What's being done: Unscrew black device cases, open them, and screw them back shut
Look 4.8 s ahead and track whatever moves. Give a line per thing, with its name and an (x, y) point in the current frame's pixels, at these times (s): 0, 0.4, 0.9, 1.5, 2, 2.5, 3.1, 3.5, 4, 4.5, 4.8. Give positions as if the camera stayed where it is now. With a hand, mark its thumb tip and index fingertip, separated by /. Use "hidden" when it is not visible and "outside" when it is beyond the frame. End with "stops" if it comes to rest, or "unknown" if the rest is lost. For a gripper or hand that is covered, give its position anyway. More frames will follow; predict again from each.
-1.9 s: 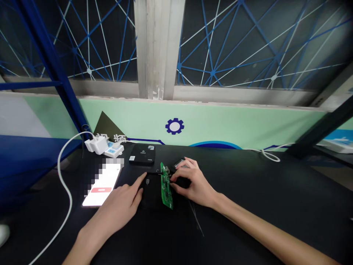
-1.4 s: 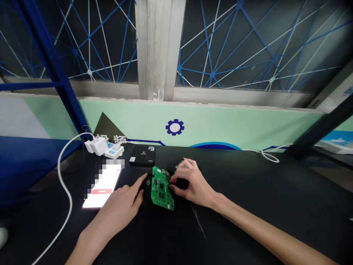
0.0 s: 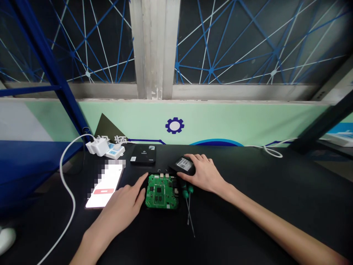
black device case cover with barcode label: (183, 166) (183, 165) (177, 170) (164, 188) (162, 189) stops
left hand: (143, 188)/(145, 173) (143, 188)/(145, 173) (141, 188)/(145, 174) (140, 187)/(144, 174) (141, 187)/(145, 173) (151, 188)/(146, 170) (154, 195)/(147, 172) (155, 195)/(147, 172) (156, 195)/(148, 172) (154, 196)/(148, 173) (154, 198)/(146, 174)
right hand: (179, 172)/(185, 156) (180, 172)/(186, 160) (178, 184)/(181, 166) (169, 210)/(173, 189) (166, 211)/(171, 191) (171, 211)/(174, 188) (171, 212)/(177, 190) (171, 213)/(181, 196) (172, 213)/(184, 200) (178, 192)/(183, 183) (189, 202)/(178, 172)

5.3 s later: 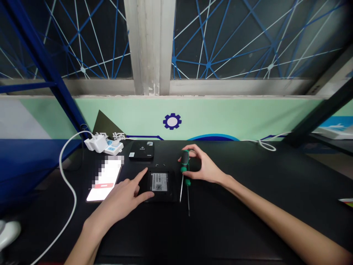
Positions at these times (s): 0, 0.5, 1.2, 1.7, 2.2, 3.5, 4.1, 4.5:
green and black screwdriver: (184, 167) (193, 152) (186, 156) (177, 161) (177, 163) (180, 159) (192, 156) (193, 158)
right hand: (184, 174)/(183, 153) (194, 151)/(206, 145) (186, 157)/(195, 152) (181, 162)/(190, 157) (181, 164)/(189, 159) (182, 160)/(186, 157) (194, 152)/(200, 149) (195, 154)/(201, 151)

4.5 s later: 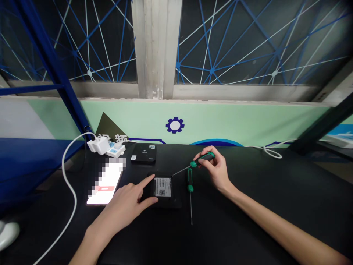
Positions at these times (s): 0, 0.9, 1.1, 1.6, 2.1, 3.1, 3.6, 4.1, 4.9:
green and black screwdriver: (196, 163) (183, 165) (180, 166) (188, 163) (190, 170) (188, 164) (186, 164) (189, 162) (173, 153)
left hand: (156, 196)/(152, 174) (156, 196)/(153, 175) (156, 197)/(153, 175) (153, 191)/(150, 172) (153, 190)/(149, 172) (144, 183)/(145, 172) (149, 183)/(147, 172) (149, 186)/(148, 171) (150, 188)/(149, 171)
right hand: (199, 159)/(204, 156) (187, 164)/(187, 162) (185, 165)/(184, 164) (193, 158)/(195, 157) (193, 162)/(195, 162) (192, 158)/(195, 157) (191, 160)/(193, 158) (193, 159)/(195, 153) (169, 161)/(166, 158)

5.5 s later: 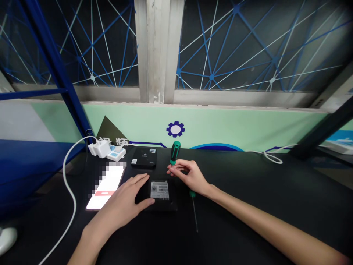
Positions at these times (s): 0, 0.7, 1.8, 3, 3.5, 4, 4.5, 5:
green and black screwdriver: (174, 159) (176, 161) (177, 162) (183, 158) (184, 157) (184, 164) (183, 166) (187, 162)
left hand: (152, 198)/(149, 176) (152, 198)/(150, 176) (153, 198)/(151, 175) (153, 198)/(151, 175) (157, 200)/(157, 177) (160, 203)/(160, 178) (162, 205)/(163, 183) (163, 204)/(165, 182)
right hand: (169, 170)/(169, 170) (172, 170)/(172, 173) (172, 170)/(175, 175) (176, 166)/(176, 169) (175, 166)/(177, 168) (171, 173)/(177, 173) (170, 174)/(176, 172) (174, 168)/(180, 169)

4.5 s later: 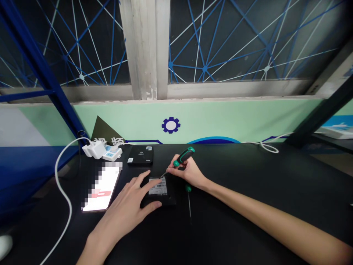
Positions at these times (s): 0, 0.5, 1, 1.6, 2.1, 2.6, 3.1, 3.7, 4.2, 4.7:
green and black screwdriver: (179, 161) (182, 157) (181, 163) (181, 162) (185, 157) (184, 157) (183, 157) (179, 162) stops
left hand: (158, 202)/(160, 179) (160, 201)/(161, 179) (159, 202)/(160, 178) (159, 202)/(158, 177) (154, 193)/(153, 173) (153, 194)/(152, 172) (155, 193)/(152, 172) (153, 194)/(158, 176) (154, 193)/(158, 178) (153, 194)/(157, 176)
right hand: (166, 171)/(172, 168) (169, 164)/(175, 165) (166, 170)/(173, 170) (167, 169)/(173, 168) (172, 162)/(178, 161) (171, 164)/(178, 161) (169, 164)/(176, 162) (166, 171)/(172, 168) (167, 169)/(174, 167) (168, 168)/(174, 166)

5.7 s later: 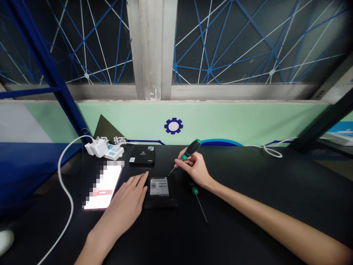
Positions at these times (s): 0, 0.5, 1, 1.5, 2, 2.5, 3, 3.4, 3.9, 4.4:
green and black screwdriver: (187, 155) (185, 158) (187, 155) (190, 154) (188, 157) (185, 159) (182, 155) (176, 153) (173, 155) (173, 155)
left hand: (148, 187)/(149, 172) (147, 187)/(149, 172) (147, 187)/(149, 172) (151, 189)/(149, 171) (152, 193)/(155, 176) (154, 197)/(151, 173) (150, 189)/(151, 172) stops
right hand: (174, 161)/(180, 159) (173, 163)/(178, 162) (175, 160)/(179, 159) (179, 158)/(181, 155) (182, 151)/(183, 159) (179, 156)/(181, 159) (175, 154)/(177, 157) (170, 157)/(171, 157) (169, 162)/(168, 163) (168, 165)/(173, 168)

